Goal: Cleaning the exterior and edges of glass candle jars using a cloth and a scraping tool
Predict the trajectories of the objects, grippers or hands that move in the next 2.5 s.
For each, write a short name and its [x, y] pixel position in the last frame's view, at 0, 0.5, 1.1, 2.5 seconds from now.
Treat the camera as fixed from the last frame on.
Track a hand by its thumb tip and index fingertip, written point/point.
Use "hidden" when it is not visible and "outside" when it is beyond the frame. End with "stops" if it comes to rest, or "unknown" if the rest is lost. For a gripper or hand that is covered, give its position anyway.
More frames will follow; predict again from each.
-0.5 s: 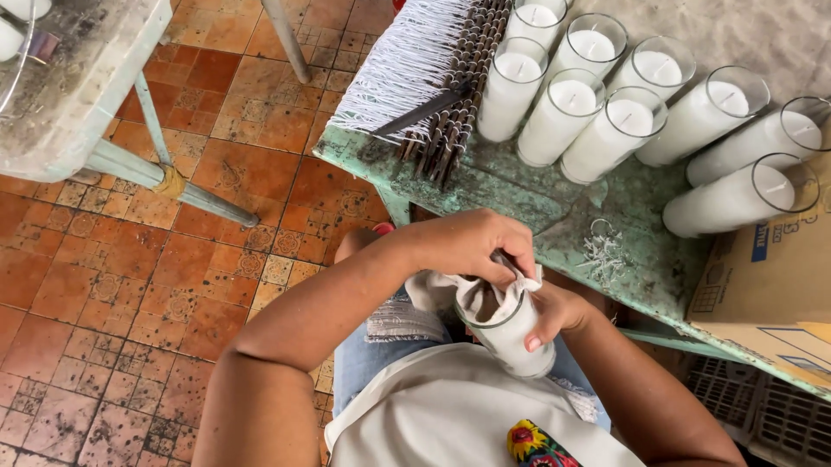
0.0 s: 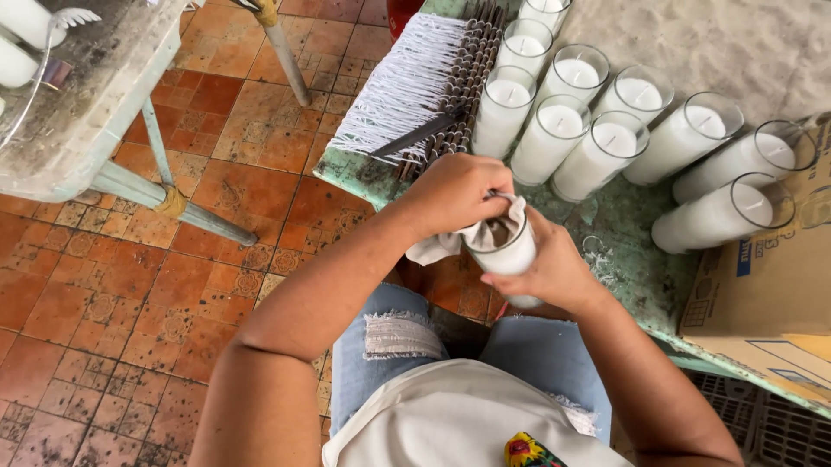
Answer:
white candle in glass jar: [509, 257] [518, 206] [515, 223] [517, 223]
beige cleaning cloth: [467, 235] [437, 151] [489, 214] [415, 177]
left hand: [510, 206]/[502, 198] [389, 110]/[416, 101] [516, 196]/[527, 185] [375, 151]/[391, 132]
right hand: [485, 285]/[505, 221] [490, 235]/[530, 174] [490, 255]/[503, 193] [496, 255]/[524, 205]

